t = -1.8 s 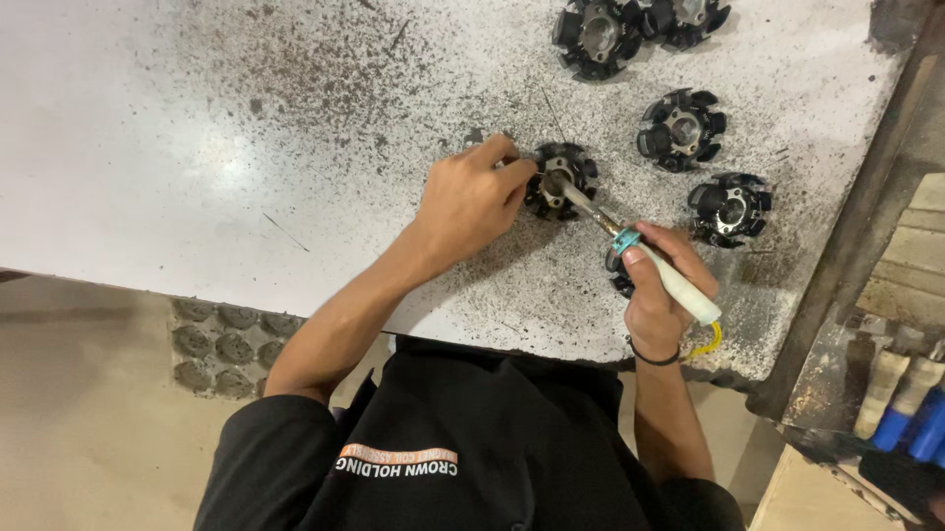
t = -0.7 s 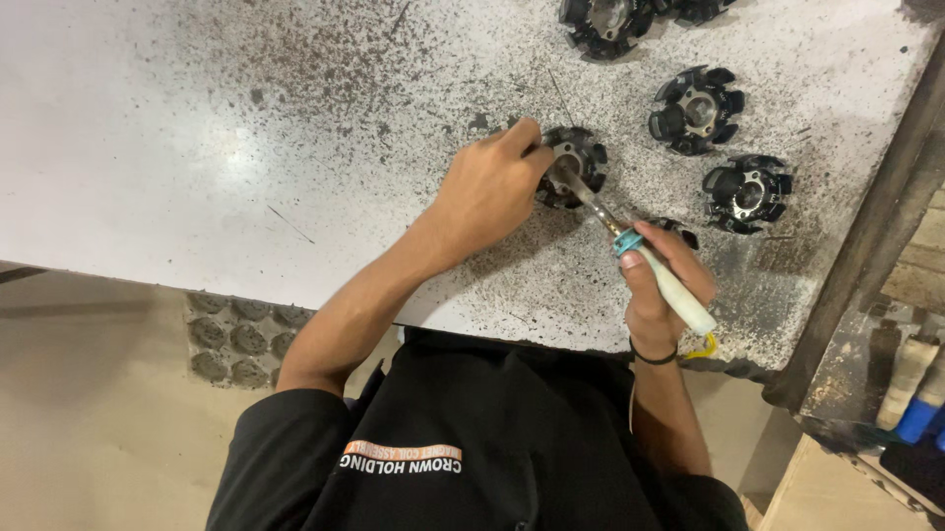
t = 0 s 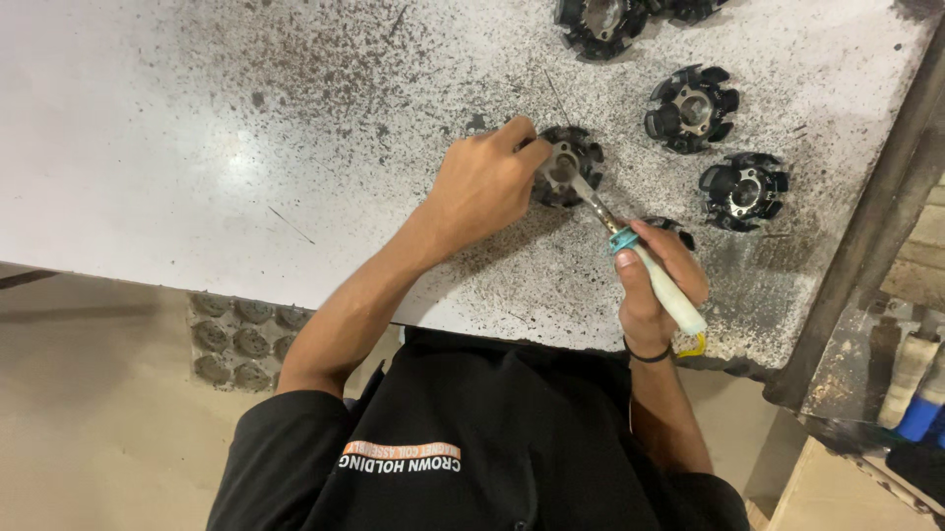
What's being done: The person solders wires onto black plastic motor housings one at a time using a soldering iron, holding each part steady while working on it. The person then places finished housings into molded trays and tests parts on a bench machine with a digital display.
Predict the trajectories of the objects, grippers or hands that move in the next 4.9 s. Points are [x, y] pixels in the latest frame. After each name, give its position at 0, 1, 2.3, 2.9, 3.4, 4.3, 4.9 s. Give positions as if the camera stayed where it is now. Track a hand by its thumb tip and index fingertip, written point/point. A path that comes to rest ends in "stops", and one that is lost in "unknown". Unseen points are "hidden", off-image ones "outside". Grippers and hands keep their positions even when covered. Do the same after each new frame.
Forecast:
soldering iron with white handle: [631, 246] [675, 338] [672, 343] [766, 345] [750, 291] stops
left hand: [525, 164]/[539, 153] [596, 260]/[614, 246] [587, 257]/[603, 246] [606, 260]/[636, 245] [683, 187]/[705, 175] [682, 191]/[694, 187] [679, 193]/[687, 188]
right hand: [618, 253]/[630, 225] [689, 334]/[683, 316] [686, 342]/[680, 321] [785, 346]/[780, 325] [774, 289]/[764, 271] [770, 282]/[755, 270] [770, 291]/[758, 274]

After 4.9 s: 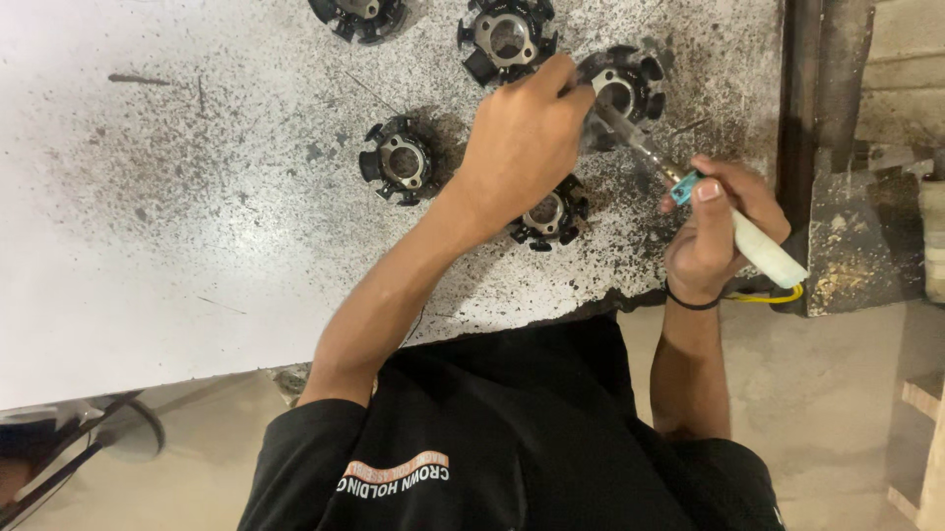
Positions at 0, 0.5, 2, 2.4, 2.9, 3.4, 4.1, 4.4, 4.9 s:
soldering iron with white handle: [694, 193] [694, 191] [628, 89] [630, 91] [626, 88] outside outside outside outside
thin silver solder wire: hidden hidden [398, 279] [403, 282] [403, 272] [355, 215] [370, 226] [373, 198] [386, 168]
left hand: [571, 114]/[578, 104] [573, 100]/[582, 88] [476, 77]/[486, 59] [483, 75]/[484, 63] [485, 53]/[484, 42] outside outside outside outside
right hand: [718, 183]/[709, 164] [720, 182]/[711, 162] [625, 75]/[620, 65] [633, 74]/[628, 61] [630, 73]/[625, 63] outside outside outside outside

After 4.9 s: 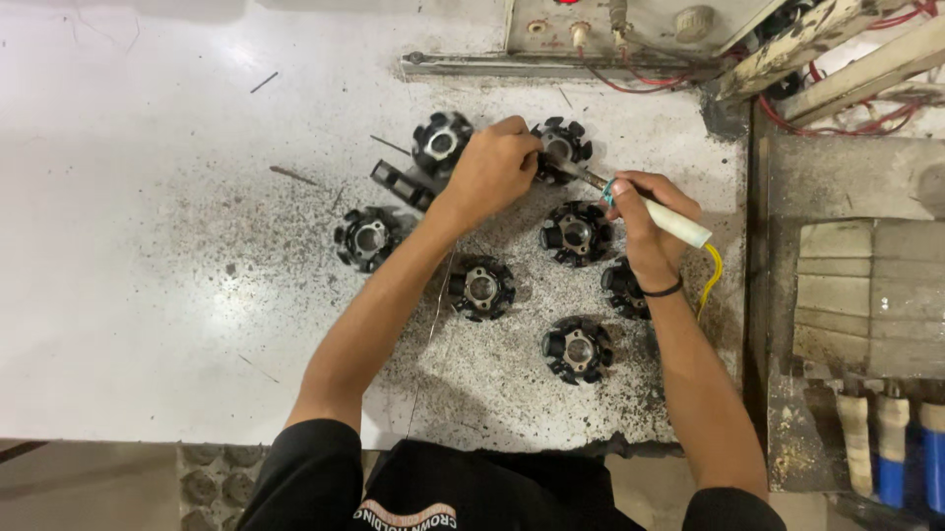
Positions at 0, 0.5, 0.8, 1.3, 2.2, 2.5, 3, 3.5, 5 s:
soldering iron with white handle: [622, 196] [629, 196] [625, 197] [629, 190] [633, 170] [627, 170] [627, 168] [623, 170] [637, 168]
thin silver solder wire: [443, 292] [442, 297] [444, 296] [386, 344] [345, 424] [323, 445] [332, 417] [341, 389] [348, 342]
black round motor housing: [366, 239] [366, 239] [366, 239] [366, 239] [342, 262] [398, 285] [417, 249] stops
black round motor housing: hidden [383, 144] [383, 144] [383, 144] [383, 144] [383, 144] [381, 148] [375, 257] [466, 349]
black round motor housing: [442, 143] [442, 143] [442, 143] [442, 143] [442, 143] [442, 143] [442, 143] [442, 143] [369, 175]
left hand: [530, 156]/[537, 151] [529, 159]/[533, 156] [527, 156]/[532, 153] [441, 141]/[433, 131] [382, 264]/[352, 239] [383, 311]/[395, 288] [406, 199]/[383, 166] [370, 270]/[380, 268] [356, 152]/[367, 139]
right hand: [619, 184]/[616, 176] [626, 185]/[622, 177] [626, 183]/[623, 173] [633, 175]/[630, 166] [636, 155]/[633, 148] [632, 154]/[628, 147] [631, 154]/[628, 147] [624, 155]/[621, 150] [644, 153]/[639, 145]

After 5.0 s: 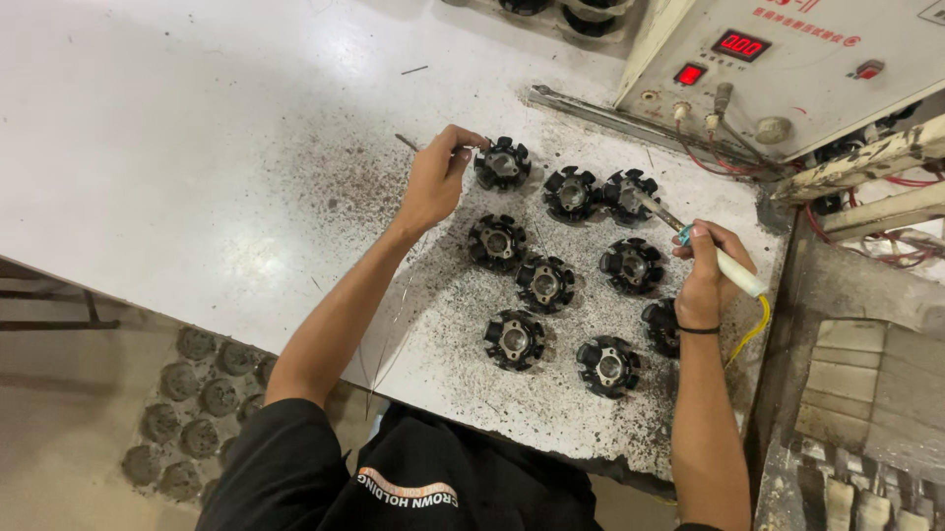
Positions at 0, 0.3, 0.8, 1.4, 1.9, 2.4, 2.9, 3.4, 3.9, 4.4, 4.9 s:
soldering iron with white handle: [692, 240] [692, 241] [574, 201] [572, 208] [574, 206] [568, 208] [573, 207] [572, 205] [575, 275] [566, 288] [571, 283]
thin silver solder wire: [396, 310] [391, 331] [389, 343] [391, 349] [396, 347] [396, 352] [396, 352] [398, 348] hidden hidden hidden
left hand: [466, 152]/[478, 145] [475, 169]/[478, 164] [474, 177]/[491, 164] [487, 171]/[493, 170] [487, 175]/[495, 177] [489, 178]/[502, 176] [488, 177]/[497, 177] [500, 172]/[498, 175] [473, 231]/[480, 224] [479, 253]/[482, 248] [475, 259]/[481, 255]
right hand: [702, 229]/[698, 223] [699, 229]/[698, 220] [577, 188]/[571, 181] [571, 199]/[567, 192] [575, 195]/[570, 192] [569, 199]/[565, 194] [574, 199]/[570, 191] [573, 195]/[572, 186] [574, 269]/[572, 257] [568, 281]/[565, 271] [574, 274]/[568, 268]

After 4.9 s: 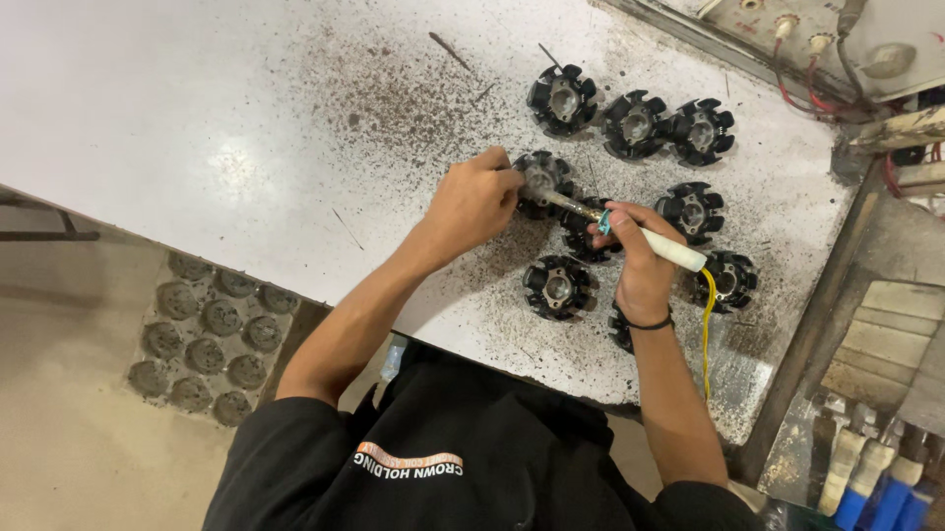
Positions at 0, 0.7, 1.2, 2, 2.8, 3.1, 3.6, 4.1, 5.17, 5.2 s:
soldering iron with white handle: [614, 224] [611, 224] [613, 224] [616, 352] [609, 351] [611, 352] [613, 351] [608, 352] [624, 259] [616, 251]
left hand: [510, 190]/[516, 186] [512, 192]/[512, 186] [510, 190]/[517, 174] [514, 291]/[536, 277] [524, 294]/[534, 283] [525, 295]/[535, 282] [527, 290]/[535, 280] [525, 297]/[533, 284] [510, 169]/[527, 160] [510, 159]/[527, 147]
right hand: [620, 214]/[611, 206] [614, 218]/[608, 205] [610, 219]/[605, 207] [625, 347]/[617, 331] [611, 348]/[608, 330] [616, 350]/[611, 331] [618, 350]/[616, 333] [614, 350]/[611, 332] [636, 264]/[630, 242] [627, 256]/[620, 234]

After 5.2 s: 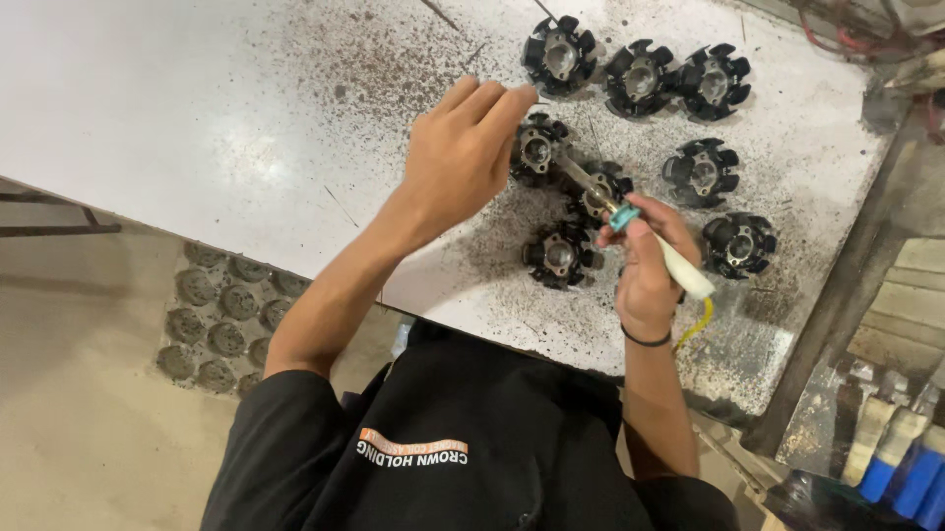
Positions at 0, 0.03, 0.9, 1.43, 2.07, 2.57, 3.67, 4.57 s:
soldering iron with white handle: [631, 224] [622, 216] [606, 228] [614, 225] [654, 116] [648, 109] [673, 104] [629, 201]
thin silver solder wire: hidden hidden hidden hidden hidden [408, 296] [404, 271] hidden
left hand: [503, 132]/[520, 121] [504, 122]/[520, 108] [525, 161]/[524, 157] [525, 161]/[524, 156] unknown
right hand: [643, 229]/[637, 206] [633, 221]/[626, 198] [612, 230]/[615, 204] [616, 228]/[618, 203] [657, 113]/[653, 95] [653, 100]/[649, 95] [684, 87]/[669, 85] [638, 195]/[633, 180]

